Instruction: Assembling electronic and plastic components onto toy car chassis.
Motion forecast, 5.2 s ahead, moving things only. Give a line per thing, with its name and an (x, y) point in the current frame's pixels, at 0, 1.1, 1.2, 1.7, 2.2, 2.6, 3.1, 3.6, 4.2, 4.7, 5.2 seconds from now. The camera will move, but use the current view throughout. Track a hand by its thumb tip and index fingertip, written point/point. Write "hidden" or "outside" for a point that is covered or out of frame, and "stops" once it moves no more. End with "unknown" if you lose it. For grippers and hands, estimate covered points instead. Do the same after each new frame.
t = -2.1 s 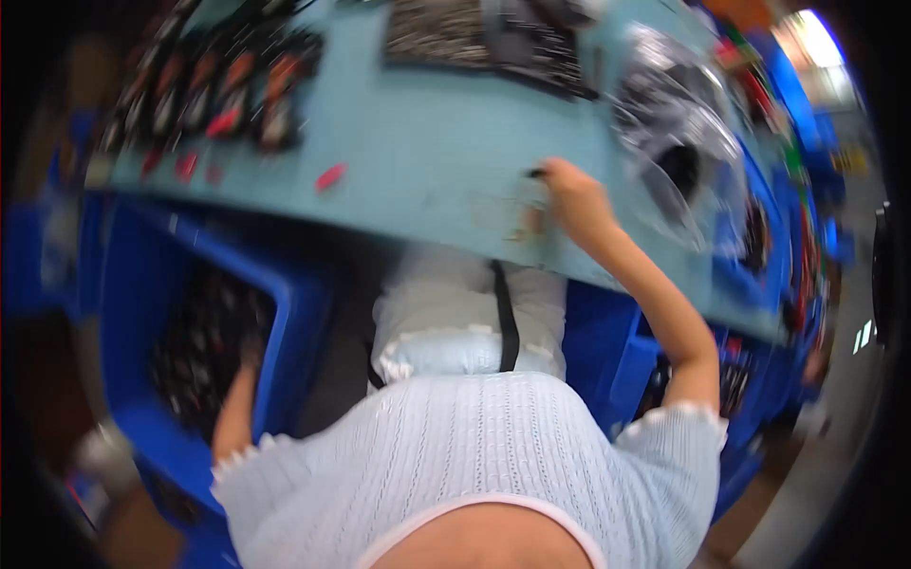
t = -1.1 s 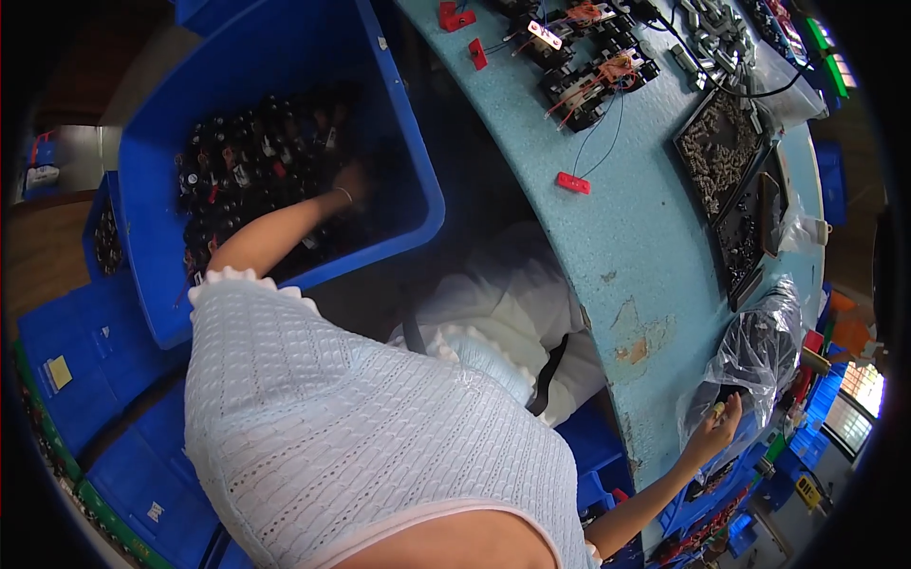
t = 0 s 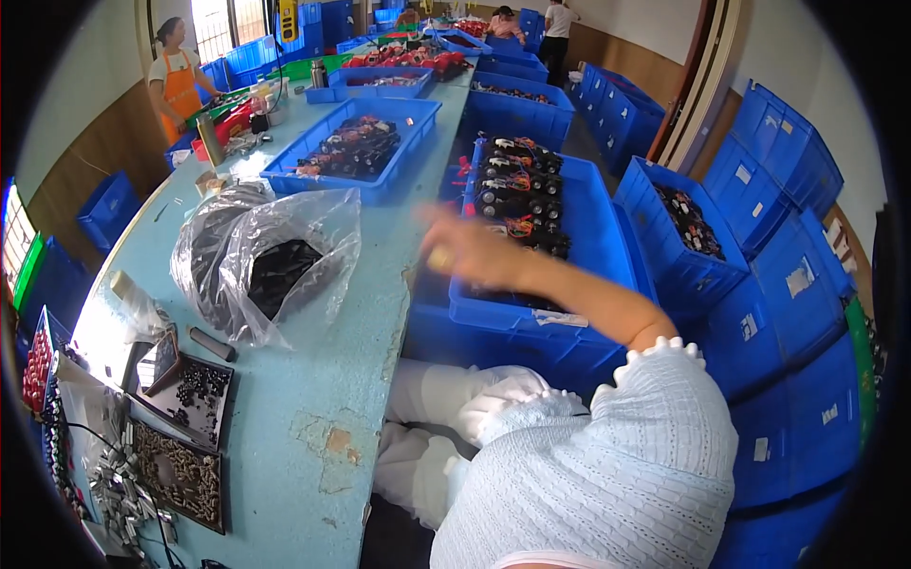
black toy truck chassis with wires: hidden hidden hidden hidden hidden outside outside hidden (253, 469) (237, 399) (251, 368)
black toy truck chassis with wires: hidden hidden hidden hidden hidden hidden hidden hidden (305, 439) (272, 404) (272, 404)
black toy truck chassis with wires: hidden hidden hidden hidden outside outside outside outside (291, 499) (267, 441) (251, 434)
black toy truck chassis with wires: hidden hidden hidden hidden outside outside hidden hidden (251, 561) (209, 437) (233, 463)
left hand: (228, 277)/(216, 264) (264, 277)/(250, 268) (245, 279)/(231, 269) outside outside outside unknown
right hand: (440, 262)/(431, 249) (757, 247)/(768, 233) (733, 203)/(744, 191) (381, 234)/(348, 212) (296, 388)/(254, 402) (308, 488)/(282, 530) outside outside (297, 460)/(291, 472) (246, 384)/(229, 375) (241, 357)/(228, 341)

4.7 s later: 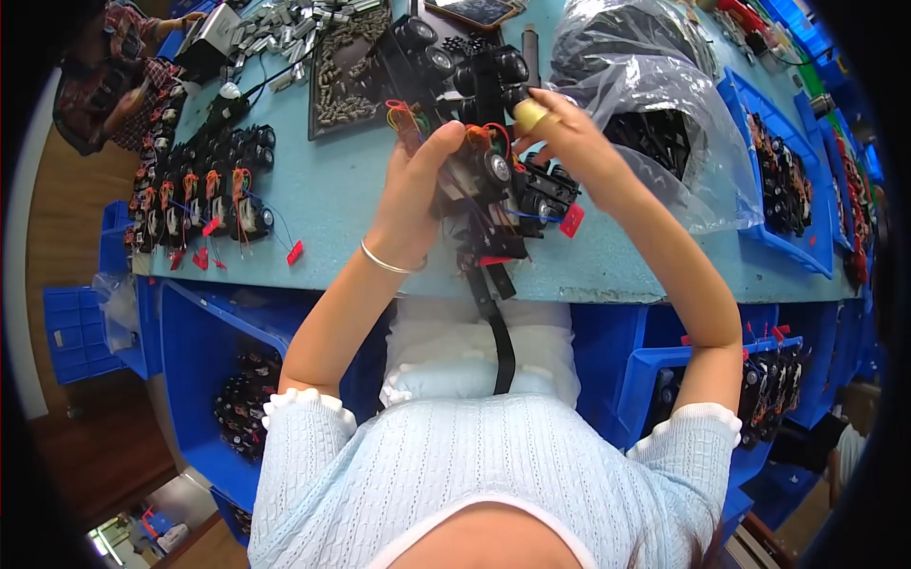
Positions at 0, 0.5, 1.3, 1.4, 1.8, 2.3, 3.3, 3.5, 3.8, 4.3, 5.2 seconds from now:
black toy truck chassis with wires: (495, 121) (543, 132) (568, 274) (571, 260) (560, 257) (569, 261) (569, 261) (562, 266) (517, 242) (525, 158) (525, 158)
black toy truck chassis with wires: (541, 192) (541, 192) (541, 192) (541, 192) (541, 192) (511, 139) (513, 114) (499, 111) stops
black toy truck chassis with wires: (455, 164) (457, 144) (415, 175) (415, 175) (407, 173) (390, 182) (432, 154) (394, 123) (394, 97) (238, 179) (357, 245)
black toy truck chassis with wires: (427, 121) (404, 170) (326, 232) (328, 231) (328, 231) (328, 231) (328, 231) (328, 231) (328, 231) (328, 231) (362, 146)
left hand: (460, 128)/(471, 126) (413, 159)/(439, 145) (349, 230)/(314, 202) (363, 219)/(321, 190) (457, 196)/(440, 164) (401, 186)/(374, 147) (387, 176)/(426, 131) (364, 158)/(388, 110) (367, 143)/(372, 81) (226, 243)/(190, 182) (340, 265)/(355, 231)
right hand: (518, 126)/(517, 98) (553, 118)/(561, 91) (581, 291)/(588, 253) (580, 283)/(588, 246) (601, 254)/(595, 214) (535, 155)/(501, 120) (546, 148)/(520, 107) (591, 279)/(560, 236) (539, 267)/(511, 223) (452, 194)/(394, 166) (369, 158)/(357, 120)

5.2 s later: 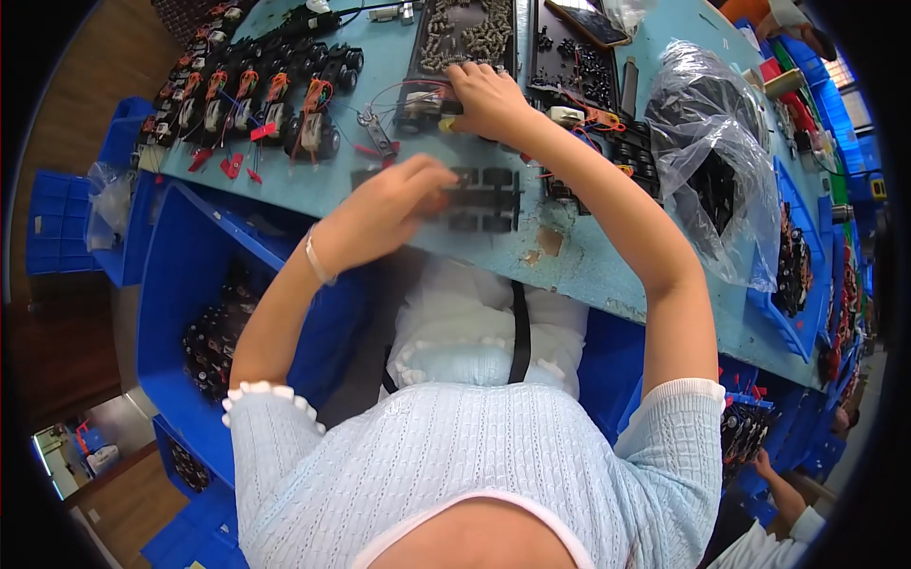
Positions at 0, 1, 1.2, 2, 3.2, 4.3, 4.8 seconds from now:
black toy truck chassis with wires: (438, 199) (465, 160) stops
black toy truck chassis with wires: (455, 105) (478, 99) stops
black toy truck chassis with wires: hidden (261, 290) (252, 290) (247, 278) (516, 239) (471, 225) (471, 225)
black toy truck chassis with wires: hidden hidden hidden (245, 264) (619, 243) (604, 246) (604, 246)
left hand: (414, 214)/(448, 184) (251, 285)/(247, 295) (250, 283)/(248, 295) (255, 277)/(241, 278) (475, 249)/(499, 211) (451, 64)/(458, 49) (468, 46)/(468, 41)
right hand: (454, 120)/(455, 79) (507, 237)/(472, 217) (520, 230)/(494, 205) (516, 234)/(484, 209) (613, 254)/(600, 247) (636, 178)/(639, 148) (524, 69)/(519, 53)

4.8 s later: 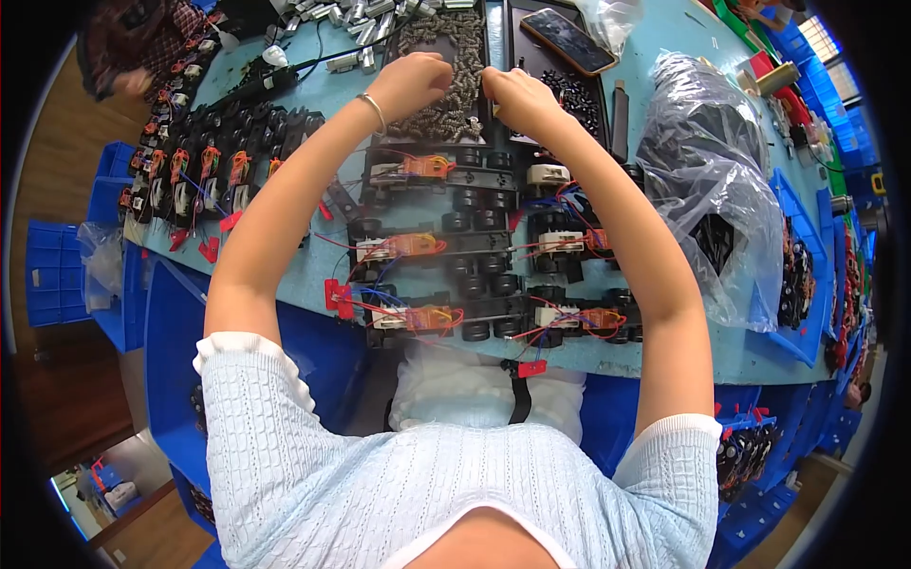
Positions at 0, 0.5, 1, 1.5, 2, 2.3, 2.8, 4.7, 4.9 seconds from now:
left hand: (437, 91)/(436, 85) (445, 95)/(448, 89) (529, 82)/(527, 69) (563, 97)/(567, 88) (518, 136)/(536, 129) (456, 220)/(473, 206) (488, 247)/(507, 236) (502, 204)/(503, 204) (455, 176)/(454, 177)
right hand: (501, 109)/(494, 92) (494, 111)/(489, 93) (535, 77)/(526, 72) (580, 118)/(584, 101) (610, 148)/(606, 136) (617, 174)/(613, 170) (623, 175)/(621, 166) (622, 221)/(628, 210) (633, 231)/(637, 220)

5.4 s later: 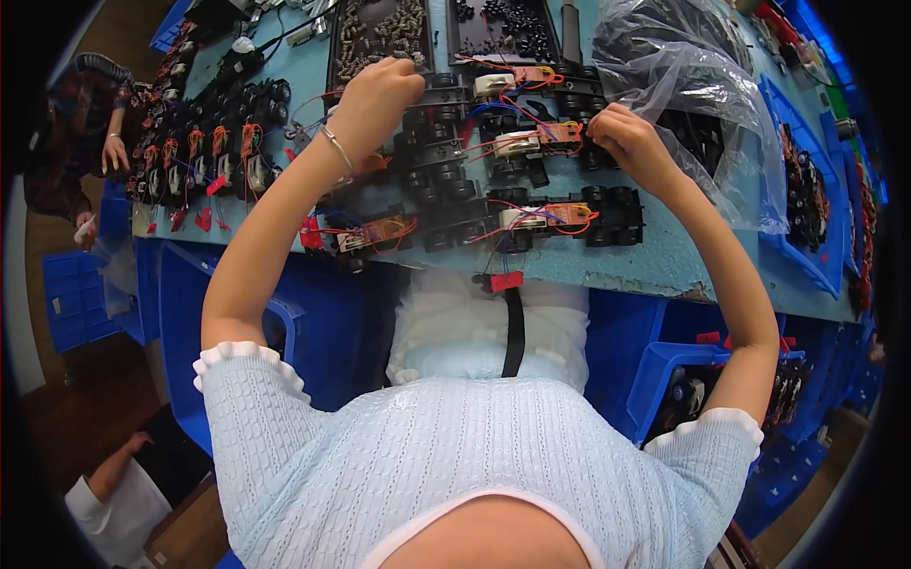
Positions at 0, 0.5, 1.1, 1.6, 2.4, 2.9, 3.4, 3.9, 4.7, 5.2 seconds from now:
left hand: (410, 96)/(409, 93) (412, 107)/(418, 102) (344, 57)/(348, 53) (389, 41)/(393, 34) (394, 43)/(397, 40) (366, 63)/(369, 56) (402, 155)/(403, 153) (410, 177)/(406, 173) (333, 224)/(335, 204) (317, 266)/(315, 247)
right hand: (601, 140)/(602, 136) (488, 58)/(476, 45) (377, 42)/(369, 40) (475, 33)/(461, 27) (647, 197)/(638, 181) (629, 207)/(616, 199) (621, 223)/(604, 211) (571, 116)/(542, 100) (409, 37)/(400, 36) (402, 35)/(397, 33)

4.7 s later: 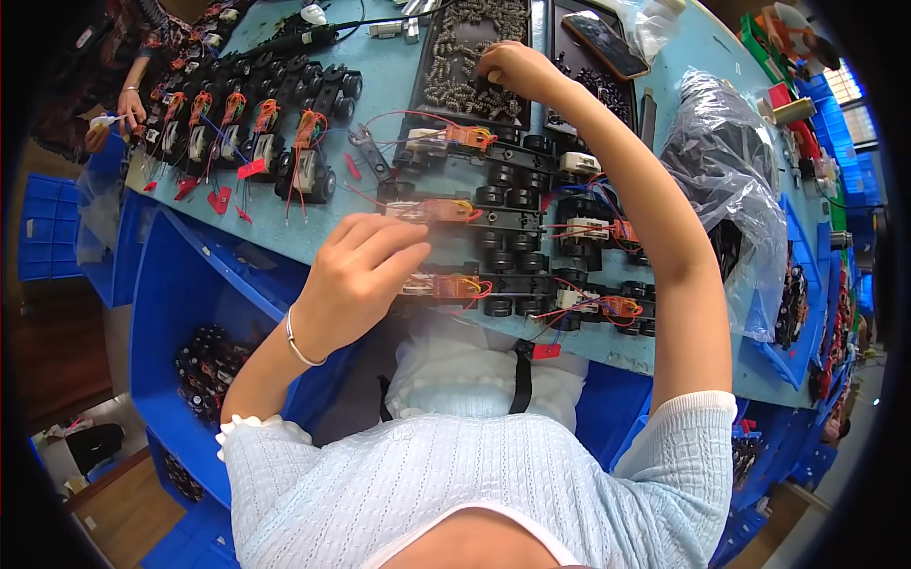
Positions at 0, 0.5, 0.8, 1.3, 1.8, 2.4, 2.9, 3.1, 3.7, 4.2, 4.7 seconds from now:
left hand: (405, 268)/(417, 249) (374, 307)/(382, 290) (388, 320)/(394, 304) (428, 324)/(436, 307) (458, 347)/(468, 334) (531, 360)/(535, 350) (616, 262)/(616, 255) (668, 299)/(678, 279) (663, 325)/(674, 315) (642, 231)/(646, 241) (656, 271)/(659, 281)
right hand: (495, 74)/(487, 70) (489, 70)/(484, 66) (486, 65)/(481, 60) (525, 283)/(519, 276) (545, 292)/(525, 284) (560, 378)/(548, 351) (642, 371)/(632, 363) (666, 308)/(663, 290) (706, 259)/(693, 239) (693, 254)/(678, 256) (675, 265)/(680, 244)

